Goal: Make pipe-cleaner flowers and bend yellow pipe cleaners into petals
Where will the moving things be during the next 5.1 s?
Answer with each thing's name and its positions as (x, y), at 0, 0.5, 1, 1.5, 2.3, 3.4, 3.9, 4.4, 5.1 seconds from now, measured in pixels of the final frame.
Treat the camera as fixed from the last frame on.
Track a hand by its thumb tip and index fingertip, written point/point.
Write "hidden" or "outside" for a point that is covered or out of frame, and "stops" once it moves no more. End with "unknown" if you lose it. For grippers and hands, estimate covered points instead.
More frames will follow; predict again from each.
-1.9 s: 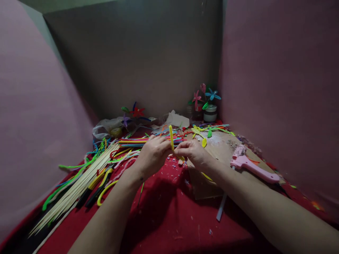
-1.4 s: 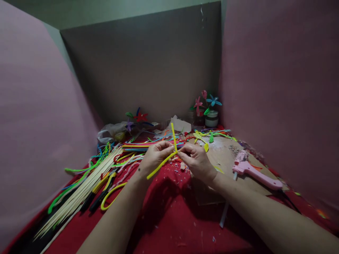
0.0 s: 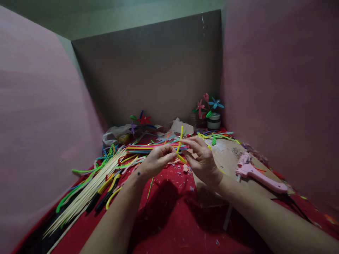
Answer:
yellow pipe cleaner: (179, 148) (179, 159) (182, 154) (183, 152) (182, 154) (181, 156) (184, 156) stops
left hand: (179, 155)/(176, 159) (179, 156)/(177, 159) (182, 156)/(182, 161) (186, 155)/(183, 159) (182, 160)/(179, 163) (180, 150)/(177, 155) (186, 158)/(183, 163) (188, 161)/(180, 170) (189, 165)/(185, 164)
right hand: (183, 152)/(178, 147) (178, 159)/(180, 164) (181, 155)/(184, 159) (181, 152)/(182, 156) (184, 149)/(184, 154) (181, 155)/(183, 160) (185, 155)/(187, 158) (184, 153)/(186, 156) (186, 149)/(189, 151)

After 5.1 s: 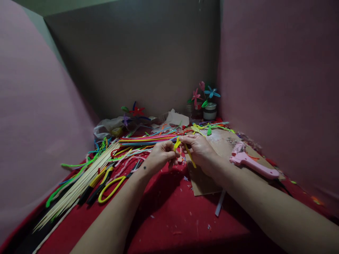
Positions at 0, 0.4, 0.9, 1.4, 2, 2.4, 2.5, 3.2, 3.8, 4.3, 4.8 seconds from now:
yellow pipe cleaner: (177, 144) (178, 142) (175, 137) (174, 135) (175, 134) (175, 135) (175, 135) (175, 136) (174, 137) (177, 141) (178, 143)
left hand: (182, 155)/(178, 154) (178, 146)/(178, 149) (172, 140)/(171, 144) (172, 143)/(173, 144) (171, 144)/(172, 145) (171, 144)/(172, 146) (171, 144)/(172, 146) (171, 146)/(172, 147) (173, 146)/(173, 145) (178, 146)/(177, 148) (179, 148)/(178, 145)
right hand: (179, 139)/(182, 141) (179, 138)/(182, 141) (175, 144)/(179, 149) (181, 132)/(183, 134) (182, 131)/(183, 134) (182, 132)/(182, 135) (181, 132)/(182, 135) (182, 131)/(183, 135) (176, 138)/(177, 142) (175, 137)/(175, 140) (179, 135)/(180, 139)

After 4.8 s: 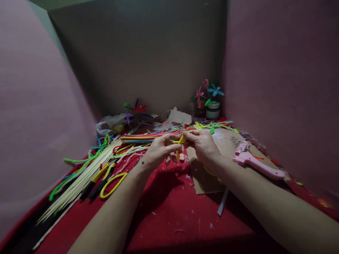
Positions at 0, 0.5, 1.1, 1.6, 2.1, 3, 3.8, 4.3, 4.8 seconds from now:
yellow pipe cleaner: (181, 140) (180, 140) (179, 141) (181, 141) (176, 137) (173, 150) (175, 149) (177, 141) (176, 141)
left hand: (182, 146)/(181, 142) (180, 145)/(178, 142) (175, 144)/(174, 150) (172, 137)/(169, 135) (179, 145)/(174, 149) (172, 146)/(171, 148) (174, 142)/(173, 148) (178, 151)/(175, 156) (176, 145)/(176, 147)
right hand: (182, 132)/(183, 137) (181, 134)/(181, 139) (180, 135)/(181, 141) (180, 135)/(182, 141) (176, 142)/(178, 145) (173, 153)/(177, 156) (172, 151)/(180, 156) (175, 147)/(180, 151) (177, 147)/(179, 150)

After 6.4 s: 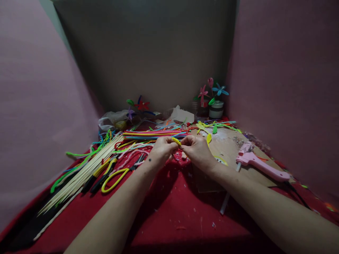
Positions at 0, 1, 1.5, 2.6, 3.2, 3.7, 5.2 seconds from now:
yellow pipe cleaner: (177, 142) (177, 138) (177, 140) (182, 138) (187, 134) (187, 135) (184, 141)
left hand: (178, 148)/(179, 149) (183, 141)/(179, 143) (180, 142)/(177, 144) (181, 142)/(178, 146) (182, 140)/(181, 143) (187, 144)/(186, 150) (187, 145)/(186, 150)
right hand: (181, 146)/(179, 147) (179, 143)/(181, 147) (178, 146)/(179, 149) (178, 141)/(182, 147) (184, 134)/(188, 138) (183, 137)/(187, 141) (185, 142)/(187, 145)

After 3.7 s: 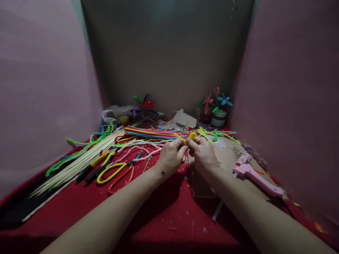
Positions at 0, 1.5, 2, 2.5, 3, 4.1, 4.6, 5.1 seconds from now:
yellow pipe cleaner: (190, 138) (186, 144) stops
right hand: (186, 139)/(188, 144) (186, 144)/(188, 148) (186, 145)/(187, 146) (185, 146)/(188, 147) (187, 144)/(191, 149) (192, 140)/(191, 136) (191, 138)/(191, 143) (191, 139)/(191, 142)

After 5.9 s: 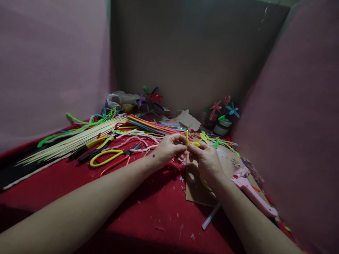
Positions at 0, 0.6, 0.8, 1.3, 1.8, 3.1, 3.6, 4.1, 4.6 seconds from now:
yellow pipe cleaner: (190, 144) (190, 145) (191, 144) (189, 146) (194, 146) (194, 144) (198, 136) (204, 149) (204, 149)
left hand: (189, 149)/(188, 145) (189, 146)/(186, 146) (190, 148)/(188, 148) (187, 147)/(187, 152) (185, 150)/(184, 152) (191, 155)/(185, 161) (194, 143)/(186, 144) (196, 137)/(190, 141) (164, 129)/(165, 129)
right hand: (189, 145)/(188, 149) (187, 149)/(188, 153) (188, 148)/(192, 151) (188, 148)/(188, 151) (189, 150)/(192, 153) (191, 144)/(191, 149) (186, 153)/(182, 162) (177, 159)/(175, 165) (175, 163)/(174, 170)

